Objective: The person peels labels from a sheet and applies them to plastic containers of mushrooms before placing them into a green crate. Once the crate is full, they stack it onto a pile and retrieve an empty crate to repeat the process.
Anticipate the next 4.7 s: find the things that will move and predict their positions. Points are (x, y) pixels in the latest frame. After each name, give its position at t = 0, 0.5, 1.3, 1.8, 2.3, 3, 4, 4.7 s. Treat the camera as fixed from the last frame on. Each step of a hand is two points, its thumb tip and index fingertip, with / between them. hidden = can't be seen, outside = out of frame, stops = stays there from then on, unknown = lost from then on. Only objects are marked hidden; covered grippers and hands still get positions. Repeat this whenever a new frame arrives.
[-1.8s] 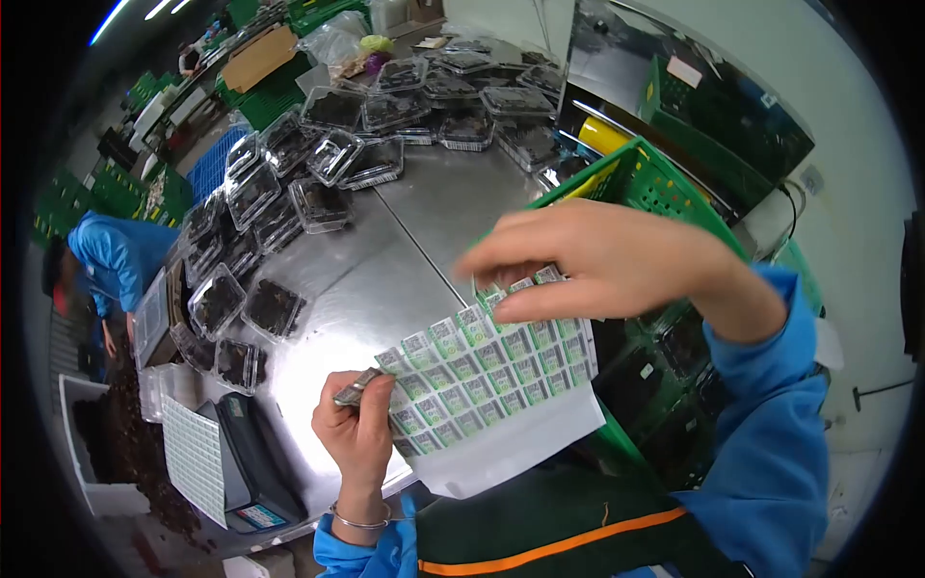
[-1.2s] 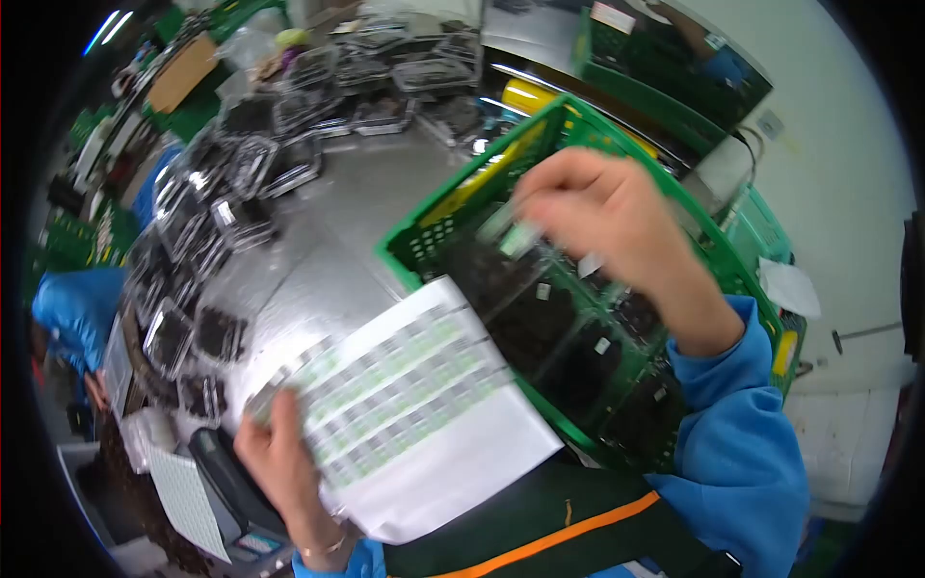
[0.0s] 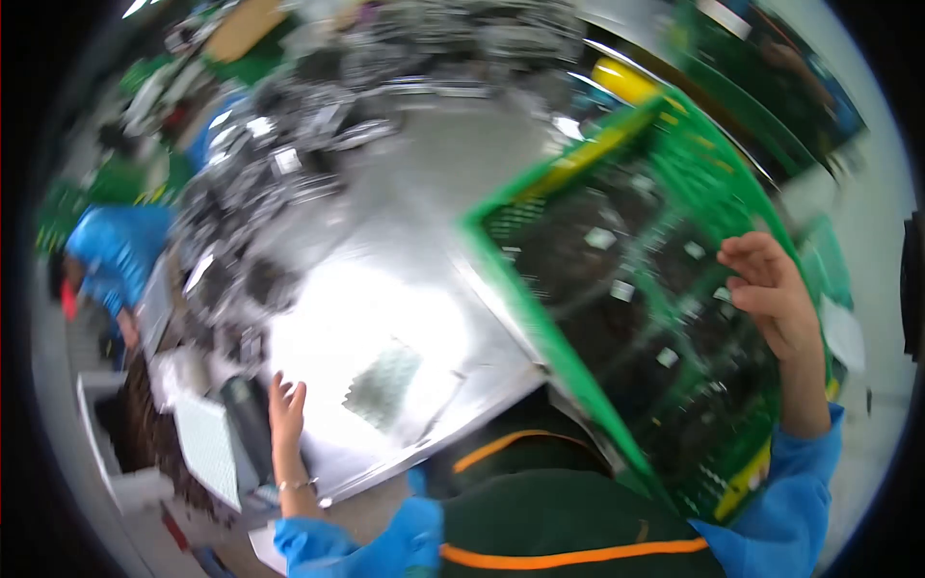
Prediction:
clear plastic mushroom container: (270, 282) (270, 282) (281, 291) (760, 325) (682, 242) hidden hidden hidden
clear plastic mushroom container: (243, 344) (243, 344) (240, 350) (679, 249) hidden hidden hidden hidden
clear plastic mushroom container: hidden (169, 337) (169, 337) hidden hidden (166, 322) (680, 399) (680, 399)
clear plastic mushroom container: (215, 292) (215, 292) (215, 292) (215, 292) (215, 292) (215, 292) (217, 309) (197, 319)
clear plastic mushroom container: hidden hidden hidden hidden hidden (318, 160) (306, 290) (221, 293)
left hand: (301, 386)/(279, 373) (262, 381)/(260, 371) (240, 366)/(245, 369) (647, 244)/(624, 236) (509, 231)/(513, 185) (199, 315)/(186, 313) (256, 342)/(232, 314) (188, 311)/(207, 311)
right hand: (740, 298)/(736, 247) (227, 281)/(218, 290) (265, 278)/(282, 268) (783, 335)/(777, 330) (713, 260)/(726, 245) (319, 160)/(324, 169) (296, 311)/(301, 294) (212, 290)/(216, 295)

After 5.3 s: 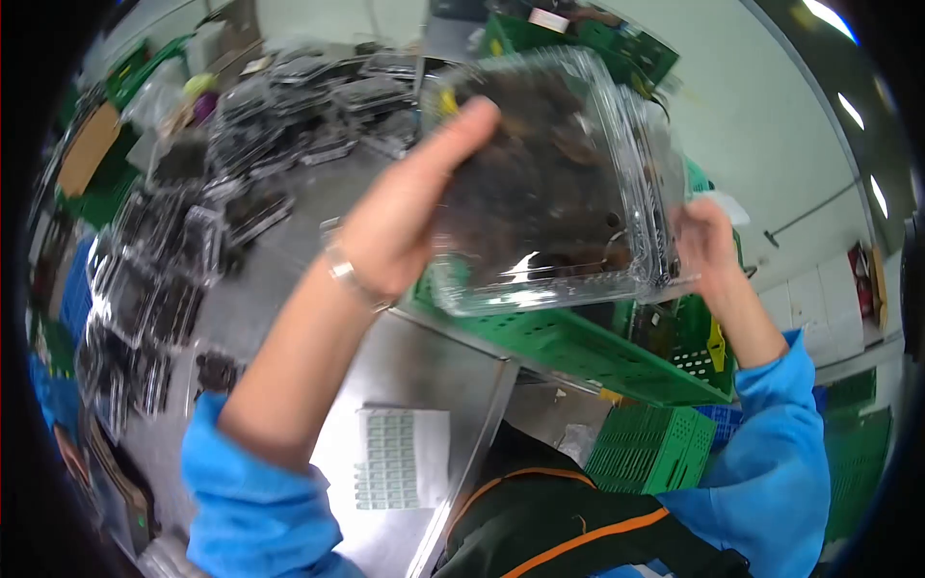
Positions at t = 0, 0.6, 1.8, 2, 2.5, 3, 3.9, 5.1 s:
small sheet of green labels: (402, 458) (402, 458) (402, 458) (402, 458) (402, 458) (402, 458) (395, 454) (519, 503)
clear plastic mushroom container: (528, 188) (561, 275) (582, 282) stops
clear plastic mushroom container: (650, 202) (670, 329) (674, 332) (675, 332) (675, 332) hidden hidden hidden
clear plastic mushroom container: (217, 374) hidden (258, 374) (382, 150) (634, 235) stops
clear plastic mushroom container: hidden hidden (252, 163) (670, 197) (672, 268) hidden hidden hidden
left hand: (475, 115)/(505, 130) (562, 270)/(535, 217) (236, 382)/(224, 389) (364, 193)/(323, 163) (624, 204)/(618, 202) outside (366, 514)/(350, 518) (402, 566)/(389, 549)
right hand: (680, 206)/(668, 208) (702, 325)/(691, 321) (286, 138)/(286, 121) (702, 174)/(671, 153) (688, 276)/(682, 252) (671, 261)/(657, 256) (489, 575)/(470, 576) (657, 269)/(644, 233)

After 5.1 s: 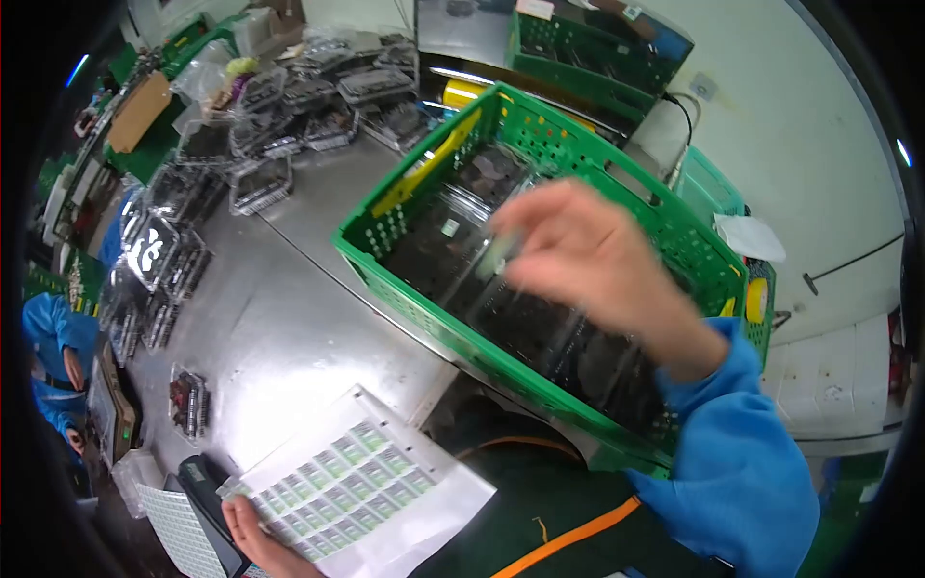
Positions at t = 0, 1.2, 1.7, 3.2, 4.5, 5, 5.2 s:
small sheet of green labels: (361, 499) (464, 468) (401, 468) (382, 461) (305, 475) stops
clear plastic mushroom container: (188, 402) (188, 402) (188, 402) (188, 402) (188, 402) (188, 402) (216, 403)
left hand: (235, 494)/(244, 483) (391, 424)/(393, 407) (308, 414)/(321, 408) (265, 490)/(268, 493) (264, 493)/(261, 487) (227, 465)/(214, 464) (235, 428)/(221, 436)
right hand: (513, 300)/(496, 250) (521, 403)/(498, 364) (355, 412)/(346, 397) (364, 416)/(357, 394) (680, 283)/(682, 280) (506, 228)/(503, 206) (183, 380)/(188, 352)

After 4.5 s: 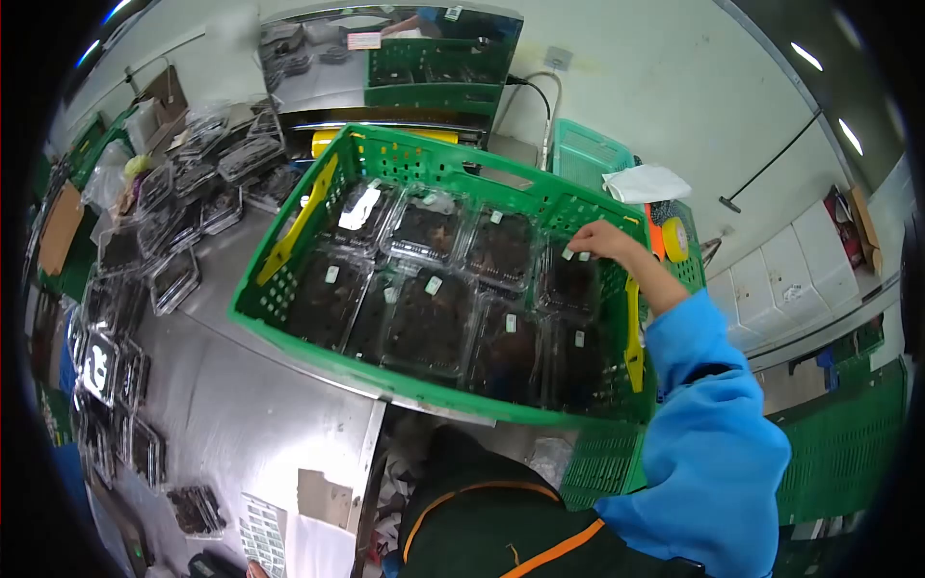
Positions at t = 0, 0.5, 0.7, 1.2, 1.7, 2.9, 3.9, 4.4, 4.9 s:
clear plastic mushroom container: (195, 509) (195, 509) (193, 504) (188, 492) (177, 482) (436, 216) stops
clear plastic mushroom container: (175, 279) (175, 279) (175, 279) (175, 279) (175, 279) (175, 279) (204, 330) (230, 375) (234, 429)
clear plastic mushroom container: (131, 376) (131, 376) (131, 376) (131, 376) (131, 376) (131, 376) (104, 448) (134, 467) (134, 467)
clear plastic mushroom container: hidden (122, 433) (122, 433) (122, 433) (122, 433) (122, 433) (115, 434) (111, 434) (143, 451)
clear plastic mushroom container: hidden (101, 368) (101, 368) (101, 368) (101, 368) (101, 368) (101, 368) (101, 368) (110, 434)
left hand: (258, 566)/(256, 562) (224, 552)/(214, 555) (222, 518)/(214, 529) (187, 543)/(179, 540) (147, 470)/(156, 475) (156, 338)/(167, 331) (106, 438)/(99, 439) (118, 433)/(117, 438) (113, 448)/(95, 437)
right hand: (573, 252)/(576, 249) (339, 262)/(339, 243) (145, 467)/(143, 443) (181, 474)/(174, 457) (186, 470)/(193, 467) (384, 176)/(387, 159) (151, 354)/(156, 352) (186, 380)/(194, 374) (168, 413)/(170, 407)

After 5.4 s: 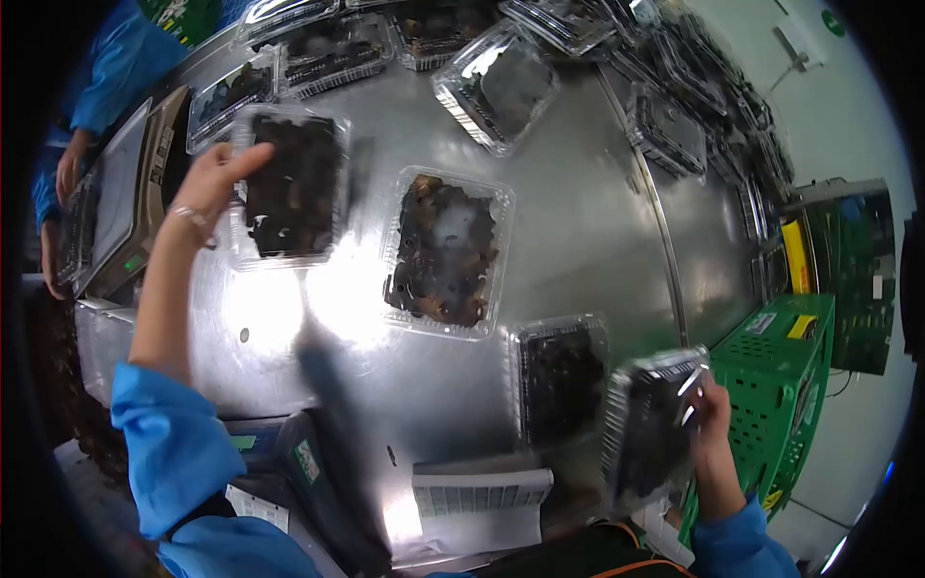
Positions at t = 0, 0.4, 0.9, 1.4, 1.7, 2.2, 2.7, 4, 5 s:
clear plastic mushroom container: (653, 431) (559, 403) (628, 383) (616, 385) (624, 417) (647, 411) (794, 469) (761, 443) (777, 446)
clear plastic mushroom container: (558, 381) (558, 381) (558, 381) (627, 341) (649, 446) (629, 421) hidden hidden hidden
clear plastic mushroom container: (448, 251) (425, 275) (394, 308) (498, 301) hidden hidden hidden hidden hidden
clear plastic mushroom container: (289, 185) (444, 268) (399, 381) (494, 372) (422, 385) (409, 293) (658, 281) hidden hidden
left hand: (263, 137)/(261, 149) (425, 231)/(404, 210) (386, 383)/(382, 329) (486, 364)/(454, 322) (509, 412)/(497, 359) (534, 367)/(537, 352) (874, 418)/(867, 390) (681, 478)/(689, 423) (605, 333)/(583, 330)
right hand: (699, 390)/(683, 361) (594, 409)/(584, 371) (663, 385)/(643, 353) (652, 384)/(628, 353) (684, 405)/(651, 373) (719, 416)/(684, 387) (853, 452)/(851, 430) (789, 452)/(787, 441) (825, 497)/(828, 476)

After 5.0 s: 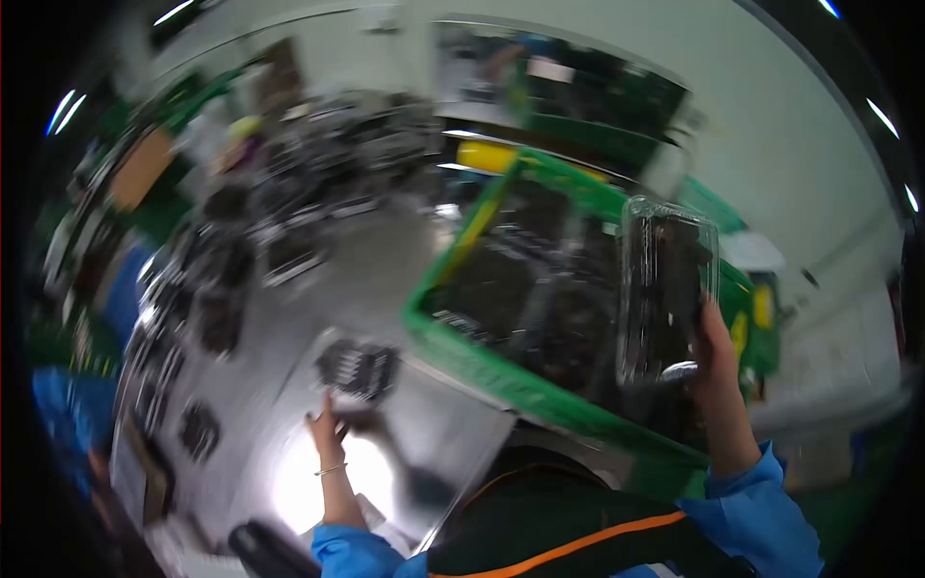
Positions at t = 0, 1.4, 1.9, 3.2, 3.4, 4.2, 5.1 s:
small sheet of green labels: (360, 549) (360, 549) (360, 549) (360, 549) hidden hidden outside
clear plastic mushroom container: (293, 254) (293, 254) (293, 254) (704, 402) hidden hidden hidden
left hand: (325, 400)/(327, 405) (519, 353)/(536, 320) (185, 360)/(162, 351) (619, 398)/(622, 372) (574, 406)/(567, 406) unknown
right hand: (701, 314)/(685, 283) (718, 280)/(724, 270) (288, 244)/(312, 235) (713, 391)/(725, 364) (713, 340)/(722, 313) unknown

